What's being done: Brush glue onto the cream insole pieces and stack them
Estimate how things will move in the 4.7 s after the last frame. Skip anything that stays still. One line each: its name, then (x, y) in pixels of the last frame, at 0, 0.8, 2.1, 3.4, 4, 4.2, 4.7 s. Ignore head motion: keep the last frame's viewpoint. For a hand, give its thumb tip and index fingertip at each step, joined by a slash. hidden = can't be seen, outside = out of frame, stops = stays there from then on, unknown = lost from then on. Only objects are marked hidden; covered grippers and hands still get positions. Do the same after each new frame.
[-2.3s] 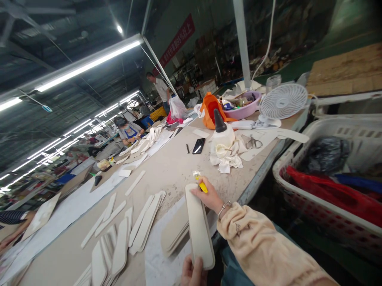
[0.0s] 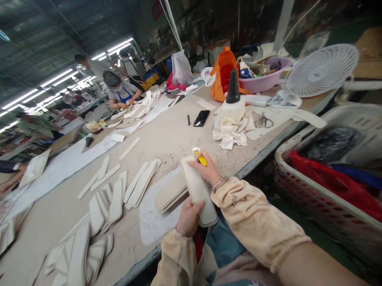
yellow-handled glue brush: (201, 159) (200, 158) (202, 159) (230, 157) stops
cream insole piece: (199, 191) (196, 190) (191, 189) (214, 183) (215, 183) (213, 184) (218, 176)
left hand: (204, 200)/(205, 197) (200, 209)/(201, 202) (185, 212)/(190, 204) (198, 198)/(204, 192) (198, 199)/(204, 192) (198, 205)/(203, 193) (235, 197)/(223, 177)
right hand: (190, 163)/(198, 160) (190, 163)/(198, 159) (192, 163)/(199, 159) (226, 161)/(225, 162) stops

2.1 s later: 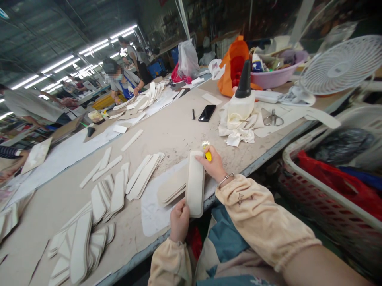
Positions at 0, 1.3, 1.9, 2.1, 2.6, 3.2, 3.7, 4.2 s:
yellow-handled glue brush: (208, 154) (236, 153) (235, 151) (234, 152) (234, 153) (234, 153) (239, 153) (293, 161)
cream insole piece: (195, 184) (218, 180) (219, 179) (218, 180) (222, 172) (217, 181) (225, 173) (226, 182)
left hand: (188, 206)/(193, 199) (201, 193)/(207, 187) (201, 194)/(207, 188) (201, 200)/(207, 188) (239, 194)/(228, 173) (212, 213)/(208, 197) (212, 185)/(212, 175) (220, 188)/(216, 190)
right hand: (198, 157)/(205, 154) (233, 158)/(231, 158) (231, 156)/(231, 153) (230, 156)/(230, 155) (231, 156)/(231, 156) (231, 156)/(231, 154) (236, 155)/(236, 155) (275, 166)/(286, 162)

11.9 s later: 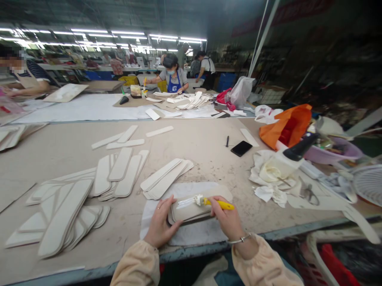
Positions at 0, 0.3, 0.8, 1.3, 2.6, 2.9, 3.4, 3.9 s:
yellow-handled glue brush: (215, 203) (241, 197) (200, 211) (241, 201) (219, 209) (201, 210) (202, 218) (244, 209)
right hand: (212, 199)/(208, 203) (238, 193)/(234, 196) (198, 206)/(195, 212) (238, 196)/(235, 202) (217, 205)/(212, 204) (200, 207)/(195, 209) (203, 213)/(198, 215) (240, 207)/(235, 202)

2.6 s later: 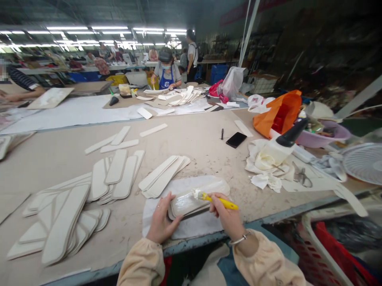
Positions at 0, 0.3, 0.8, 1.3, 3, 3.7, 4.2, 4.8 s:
yellow-handled glue brush: (216, 200) (199, 203) (201, 211) (241, 199) hidden (257, 212) (241, 188) (229, 182)
cream insole piece: (165, 176) (165, 176) (165, 176) (165, 176) (161, 177) (217, 237) (202, 205) (197, 197)
left hand: (179, 216)/(171, 194) (179, 215)/(170, 194) (179, 215)/(170, 194) (179, 214)/(171, 194) (150, 175)/(152, 178) (199, 240)/(196, 250) (179, 214)/(177, 203) (175, 202)/(172, 196)
right hand: (214, 197)/(209, 197) (198, 200)/(194, 203) (201, 206)/(196, 209) (236, 197)/(232, 192) unknown

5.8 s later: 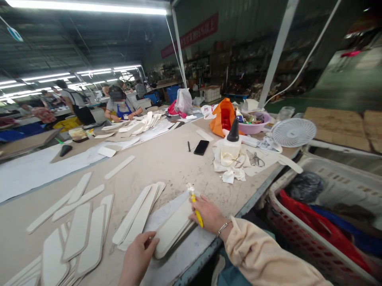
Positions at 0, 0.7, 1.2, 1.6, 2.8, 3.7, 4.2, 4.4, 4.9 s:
yellow-handled glue brush: (196, 207) (204, 189) (228, 174) (255, 180) (256, 145) (219, 150) (187, 158) (196, 156) (215, 164)
cream insole piece: (175, 226) (176, 220) (196, 220) (225, 237) (238, 188) (208, 193) (107, 213) (84, 202) (96, 215)
beige insole backing piece: hidden (176, 223) (198, 228) (233, 249) (239, 186) (209, 192) (102, 210) (81, 199) hidden
left hand: (156, 238)/(156, 236) (155, 235)/(152, 224) (187, 255)/(195, 246) outside (242, 209)/(241, 214) (196, 221)/(197, 226) (82, 207)/(89, 206) (56, 211)/(65, 206) (127, 240)/(120, 240)
right hand: (190, 218)/(191, 213) (195, 196)/(201, 192) (212, 189)/(224, 175) (237, 193)/(247, 181) (246, 149)/(253, 148) (215, 156)/(217, 154) (182, 164)/(189, 163) (191, 161)/(194, 161) (212, 164)/(211, 167)

